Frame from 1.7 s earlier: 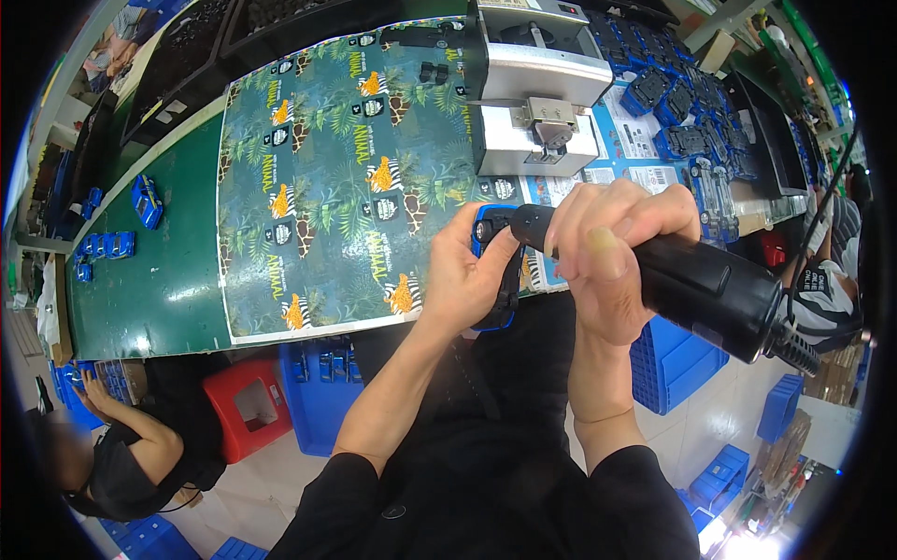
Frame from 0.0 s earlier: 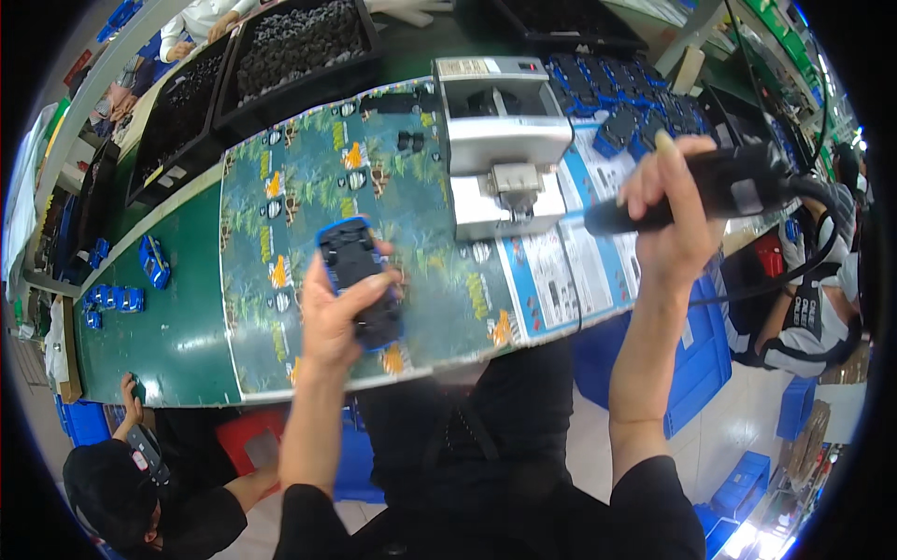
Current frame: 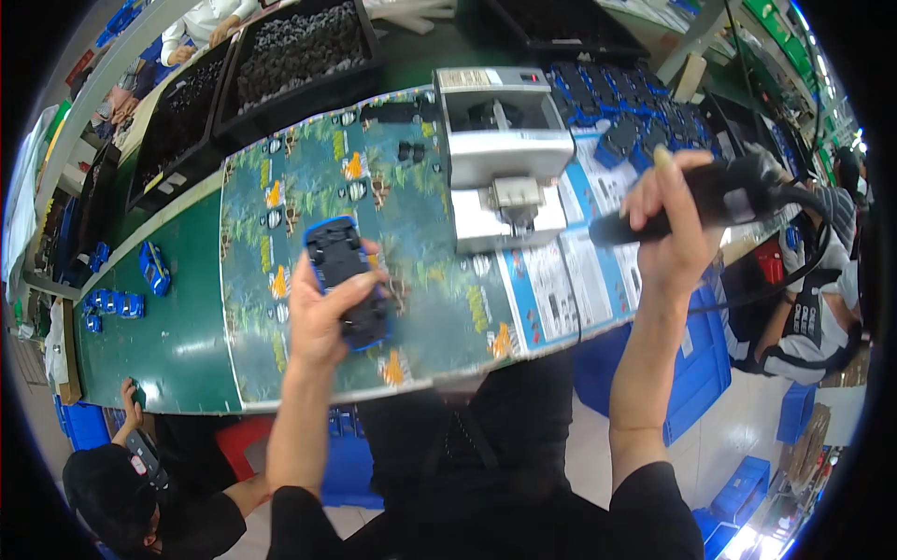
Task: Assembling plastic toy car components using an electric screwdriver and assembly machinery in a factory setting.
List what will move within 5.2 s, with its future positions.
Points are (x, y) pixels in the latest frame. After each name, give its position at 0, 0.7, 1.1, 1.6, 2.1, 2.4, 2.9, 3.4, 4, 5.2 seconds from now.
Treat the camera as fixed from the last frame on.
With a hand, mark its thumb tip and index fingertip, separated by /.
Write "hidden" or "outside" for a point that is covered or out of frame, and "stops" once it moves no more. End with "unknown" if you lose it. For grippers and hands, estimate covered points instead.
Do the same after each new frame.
blue toy car with black chassis: (346, 281) (321, 256) (331, 260) (375, 302) (375, 302) (381, 281) (385, 279) (377, 269) (364, 256) (324, 233)
black electric screwdriver: (687, 200) (661, 177) (655, 189) (656, 189) (661, 213) (666, 223) stops
thin metal pick tool: hidden hidden hidden hidden hidden hidden hidden hidden (560, 218) (595, 128)
left hand: (370, 278)/(350, 235) (344, 267)/(317, 222) (358, 271)/(335, 228) (395, 316)/(383, 258) (394, 311)/(379, 258) (398, 288)/(384, 246) (396, 286)/(386, 245) (395, 278)/(381, 238) (387, 270)/(372, 229) (343, 235)/(327, 213)
right hand: (664, 165)/(667, 167) (654, 186)/(657, 182) (659, 191)/(660, 182) (670, 195)/(664, 184) (704, 229)/(675, 178) (648, 278)/(643, 279) (487, 140)/(540, 82) (481, 172)/(489, 142) (573, 219)/(569, 201) (588, 138)/(605, 124)

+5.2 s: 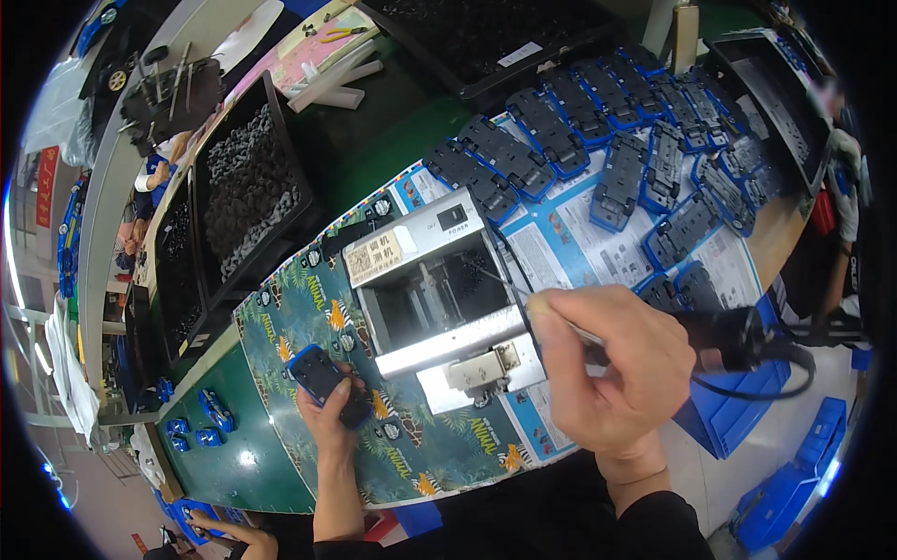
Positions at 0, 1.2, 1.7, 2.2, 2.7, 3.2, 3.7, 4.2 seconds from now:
thin metal pick tool: (540, 305) (504, 301) (503, 310) (496, 319) (495, 290) (459, 316) (513, 288) (489, 287)
right hand: (533, 318)/(550, 303) (500, 311)/(504, 288) (500, 322)/(503, 299) (496, 339)/(503, 319) (481, 293)/(493, 289) (461, 340)/(455, 310) (494, 288)/(502, 280) (483, 287)/(487, 282)

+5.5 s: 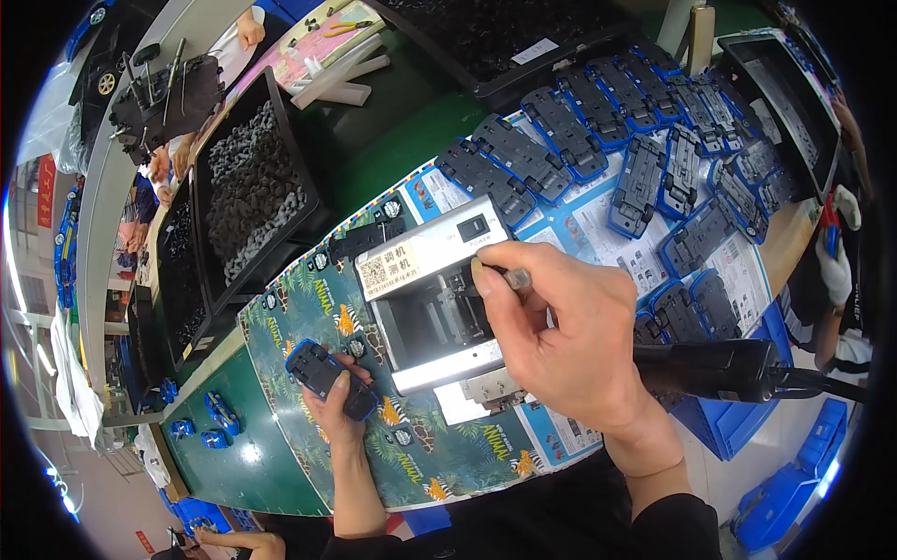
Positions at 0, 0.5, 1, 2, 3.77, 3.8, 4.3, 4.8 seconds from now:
thin metal pick tool: (498, 276) (474, 283) (463, 304) (442, 345) (471, 337) (462, 338) (491, 273) (441, 215)
right hand: (492, 277)/(491, 262) (486, 297)/(477, 277) (473, 314)/(459, 284) (452, 352)/(481, 355) (494, 351)/(489, 328) (489, 349)/(484, 324) (485, 269)/(493, 275) (467, 258)/(480, 260)

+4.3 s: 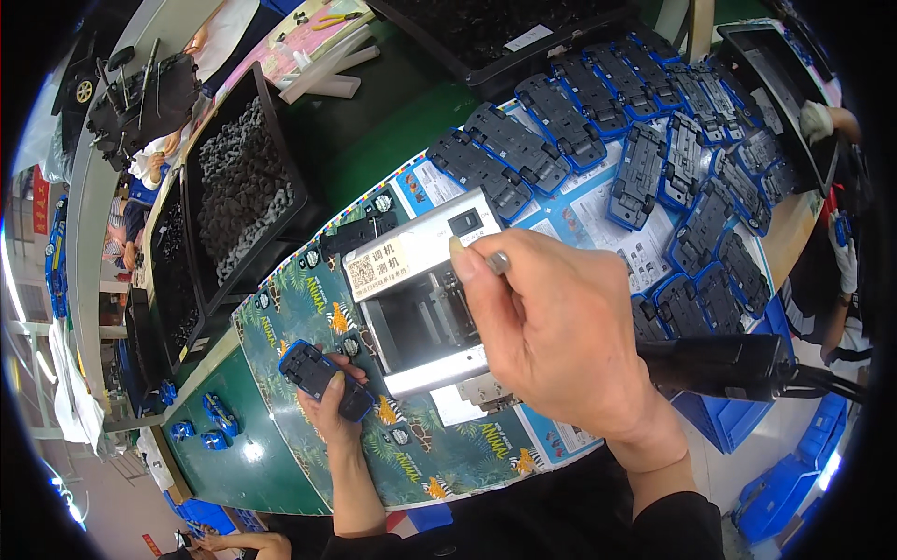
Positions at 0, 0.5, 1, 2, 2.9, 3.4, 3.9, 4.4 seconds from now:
thin metal pick tool: (484, 267) (427, 207) (421, 217) (412, 235) (427, 221) stops
right hand: (477, 264)/(486, 270) (457, 252)/(471, 254) (425, 257)/(450, 275) (440, 270)/(451, 273) (434, 232)/(469, 259) (433, 243)/(464, 264) (432, 281)/(442, 281) (438, 246)/(471, 267)

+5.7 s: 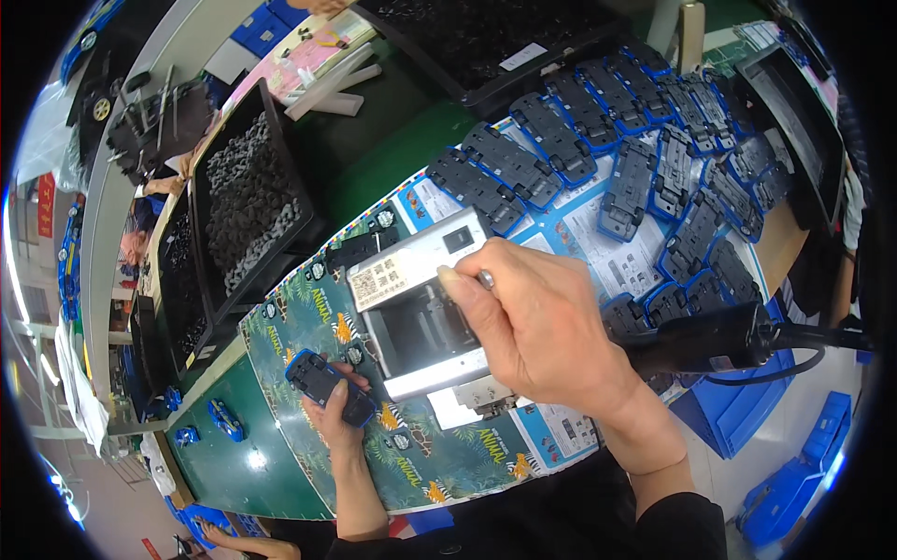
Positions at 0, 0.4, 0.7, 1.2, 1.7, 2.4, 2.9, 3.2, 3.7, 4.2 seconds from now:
thin metal pick tool: (474, 280) (467, 289) (466, 289) (464, 293) (463, 298) (444, 307) (453, 296) (453, 297) (441, 318) (424, 293)

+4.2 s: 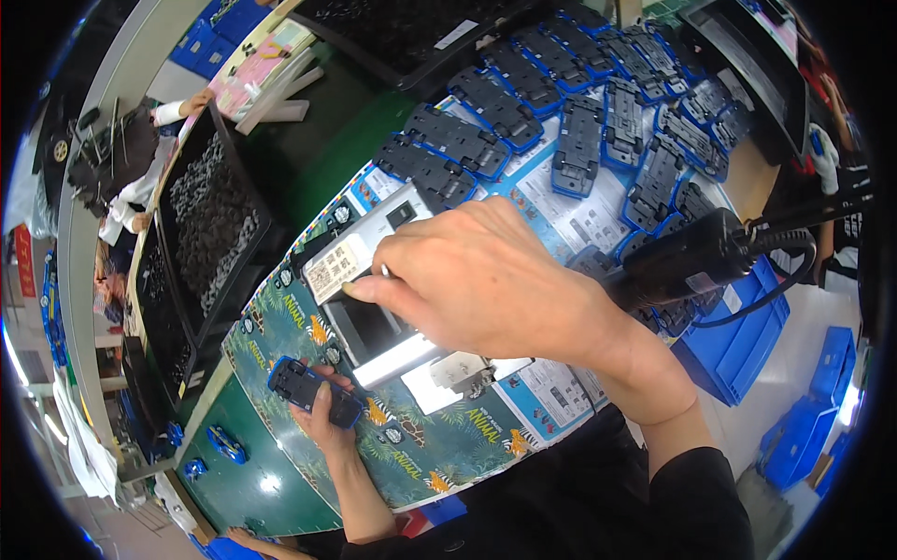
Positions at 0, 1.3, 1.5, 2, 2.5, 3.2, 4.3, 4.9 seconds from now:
thin metal pick tool: (381, 274) (397, 258) (383, 290) (383, 283) (383, 277) (393, 264) outside (439, 299)
left hand: (324, 388)/(302, 362) (324, 388)/(300, 361) (324, 388)/(299, 362) (327, 388)/(306, 360) (328, 385)/(308, 359) (329, 384)/(310, 359) (334, 374)/(321, 358) (333, 379)/(315, 354)
right hand: (375, 287)/(417, 281) (383, 264)/(430, 274) (388, 298)/(416, 296) (372, 284)/(417, 289) (388, 287)/(429, 290) (385, 276)/(420, 281) outside (437, 311)/(439, 292)

